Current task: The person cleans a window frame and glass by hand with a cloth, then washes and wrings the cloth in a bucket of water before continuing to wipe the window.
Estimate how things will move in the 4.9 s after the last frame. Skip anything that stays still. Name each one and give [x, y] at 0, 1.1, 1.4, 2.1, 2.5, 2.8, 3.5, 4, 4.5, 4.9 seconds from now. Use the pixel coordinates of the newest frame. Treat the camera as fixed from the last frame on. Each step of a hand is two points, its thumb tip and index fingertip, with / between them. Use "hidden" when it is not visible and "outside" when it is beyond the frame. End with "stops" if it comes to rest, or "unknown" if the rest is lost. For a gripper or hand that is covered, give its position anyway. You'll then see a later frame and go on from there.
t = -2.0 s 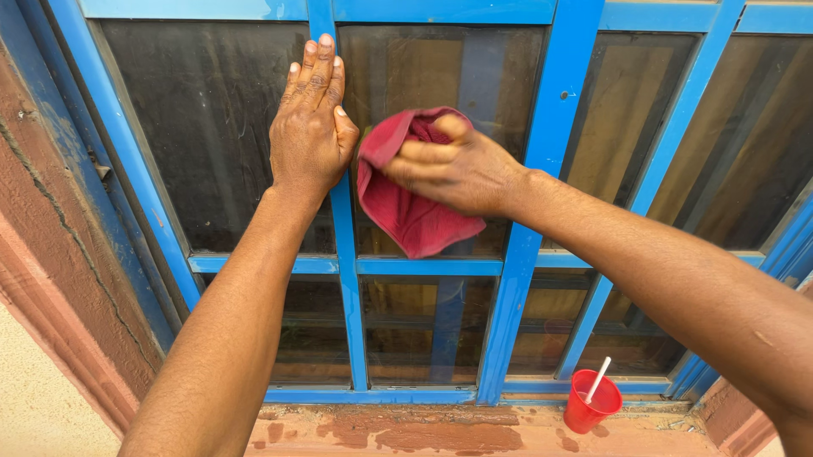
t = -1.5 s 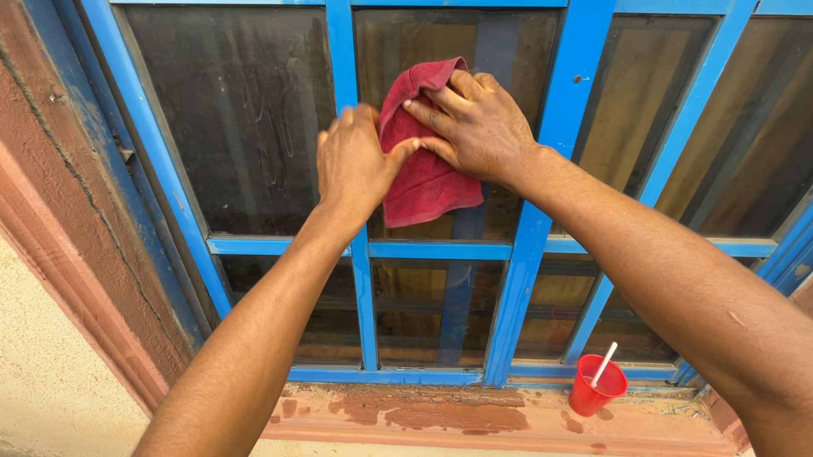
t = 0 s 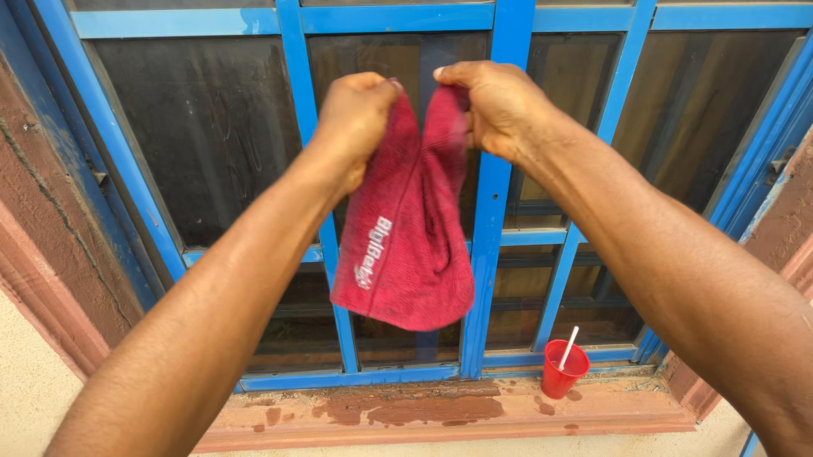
red cloth: [406, 222] [444, 153] [420, 173] [432, 150] [433, 146] [443, 94] [449, 97] [452, 238] [382, 247] [379, 245]
left hand: [397, 89]/[399, 102] [400, 90]/[380, 71] [395, 108]/[398, 86] [401, 129]/[402, 120] [396, 116]/[389, 111] [414, 87]/[397, 80] [357, 131]/[329, 90] [346, 130]/[329, 90] [340, 128]/[332, 93] [335, 133]/[329, 94]
right hand: [442, 69]/[440, 78] [478, 72]/[456, 83] [469, 101]/[467, 116] [463, 106]/[468, 107] [469, 101]/[478, 94] [475, 39]/[489, 33] [467, 133]/[436, 108] [444, 260]/[450, 234] [392, 263]/[391, 243] [385, 261]/[384, 238]

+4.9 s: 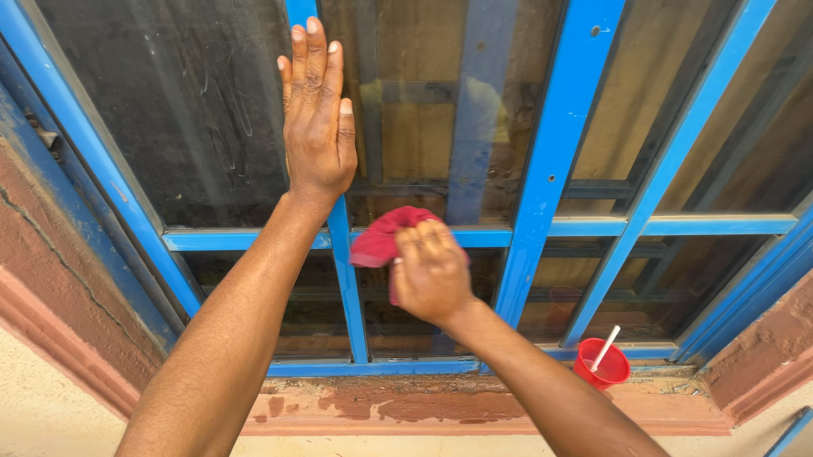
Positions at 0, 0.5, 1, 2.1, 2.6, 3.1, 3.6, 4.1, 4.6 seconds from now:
red cloth: [394, 241] [365, 225] [296, 31] [534, 195] [570, 136] outside [560, 119] [574, 98] [548, 166]
left hand: [342, 100]/[336, 45] [287, 94]/[317, 47] [289, 94]/[307, 46] [334, 116]/[347, 58] [334, 115]/[345, 57] [328, 117]/[342, 63] stops
right hand: [401, 261]/[401, 233] [378, 212]/[365, 210] [310, 17]/[314, 5] [526, 229]/[523, 220] [504, 194]/[523, 164] outside [515, 155]/[521, 120] [540, 127]/[555, 97] [525, 196]/[533, 166]

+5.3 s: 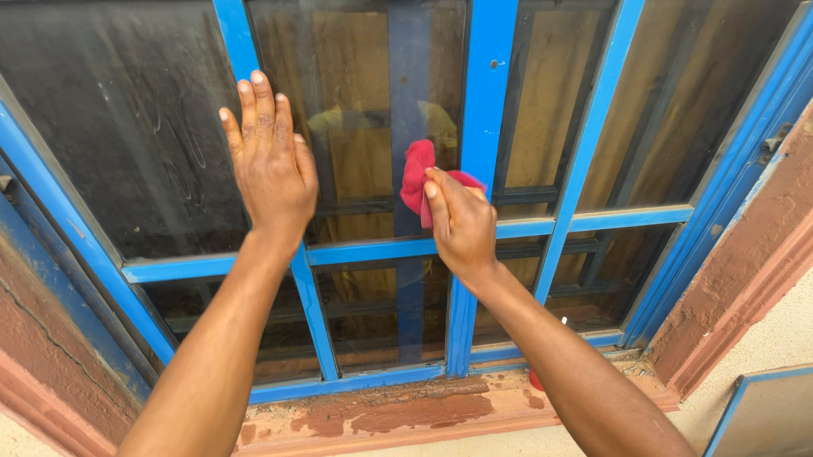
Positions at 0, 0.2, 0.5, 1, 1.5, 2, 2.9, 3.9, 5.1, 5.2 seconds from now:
red cloth: [429, 185] [392, 174] [387, 150] [494, 6] [485, 21] outside outside outside [416, 37] [352, 44]
left hand: [292, 136]/[285, 89] [386, 171]/[352, 106] [368, 123]/[349, 118] outside [478, 85]/[533, 47] [295, 7]/outside [471, 1]/outside [508, 19]/outside [436, 83]/[439, 77] [359, 88]/[368, 77]
right hand: [428, 187]/[429, 172] [410, 115]/[394, 137] [422, 61]/[448, 92] [494, 69]/[490, 43] [491, 69]/[514, 40] [490, 72]/[490, 63] [490, 71]/[490, 63] [492, 67]/[490, 64] [510, 74]/[534, 47] [508, 76]/[529, 48]

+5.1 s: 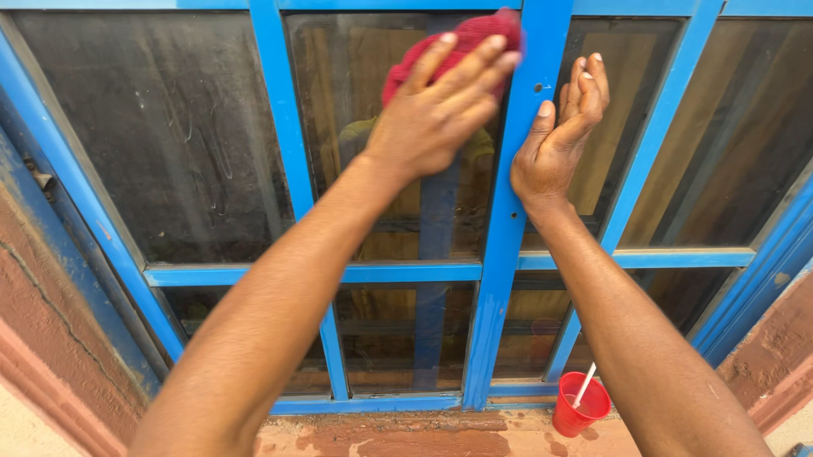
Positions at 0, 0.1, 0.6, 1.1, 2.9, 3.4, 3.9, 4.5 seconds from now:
red cloth: [455, 61] [388, 65] [398, 209] [374, 122] [377, 57] [435, 24] [403, 24] [365, 23]
left hand: [472, 109]/[475, 103] [392, 110]/[402, 98] [414, 243]/[416, 238] [406, 158]/[418, 136] [409, 53]/outside [487, 58]/[518, 7] unknown
right hand: [552, 104]/[581, 77] [549, 106]/[575, 78] [534, 108]/[519, 76] [430, 116]/[436, 107] [513, 82]/[525, 26] [535, 75]/[581, 28] [537, 84]/[595, 23] [546, 69]/[593, 14]

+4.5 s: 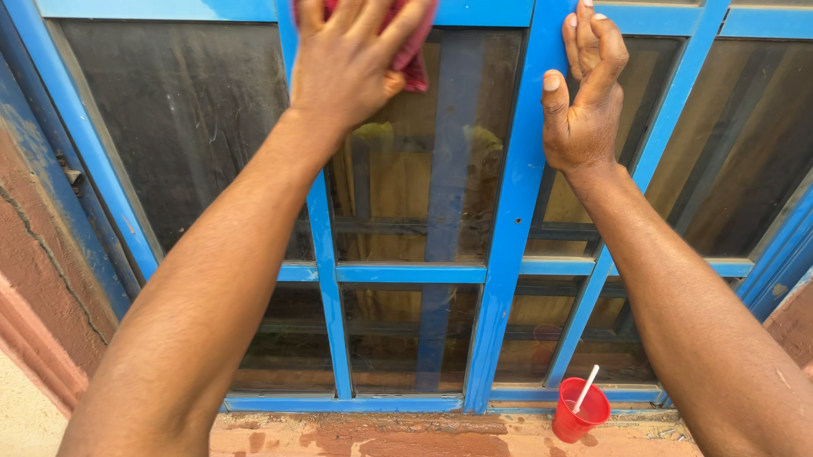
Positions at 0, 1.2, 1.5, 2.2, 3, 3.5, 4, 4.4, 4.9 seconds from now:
red cloth: [375, 32] [542, 66] [535, 71] [356, 46] [330, 45] [501, 238] [464, 49] [468, 185] [390, 171]
left hand: [396, 70]/outside [513, 134]/[561, 123] [528, 147]/[562, 120] [358, 122]/[397, 67] [363, 99]/[369, 20] [497, 284]/[528, 261] [453, 110]/[511, 55] [440, 218]/[498, 202] [374, 215]/[380, 162]
right hand: [552, 76]/[599, 23] outside/[628, 13] [692, 33]/[669, 30] [510, 111]/[517, 56] [505, 109]/[514, 54] [542, 99]/[577, 22] [680, 77]/[607, 81] [538, 136]/[519, 117] [393, 221]/[381, 172]

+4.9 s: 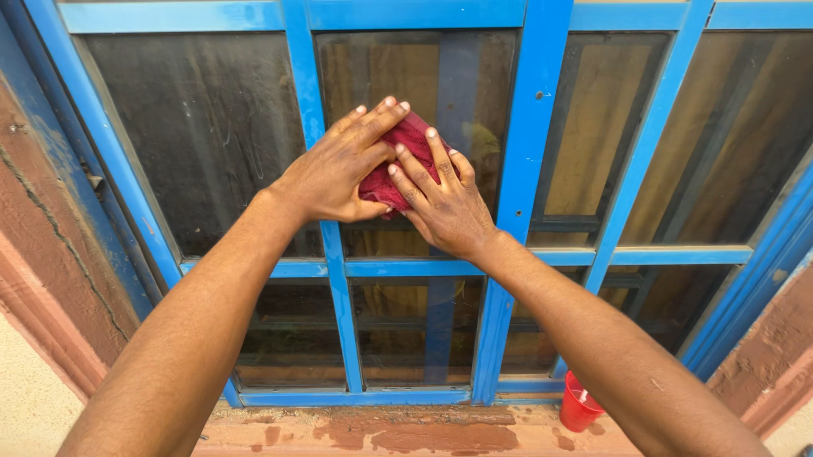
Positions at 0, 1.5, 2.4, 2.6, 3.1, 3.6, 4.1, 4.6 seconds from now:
red cloth: [401, 163] [556, 2] [393, 68] [361, 81] [370, 219] [476, 60] [380, 237] [367, 58]
left hand: [386, 203]/[392, 153] [367, 163]/[366, 114] [347, 149]/[334, 98] [354, 152]/[325, 102] [358, 148]/[356, 116] [350, 163]/[353, 125] [346, 179]/[337, 121] [334, 173]/[330, 115]
right hand: [403, 210]/[393, 163] [555, 25]/outside unknown

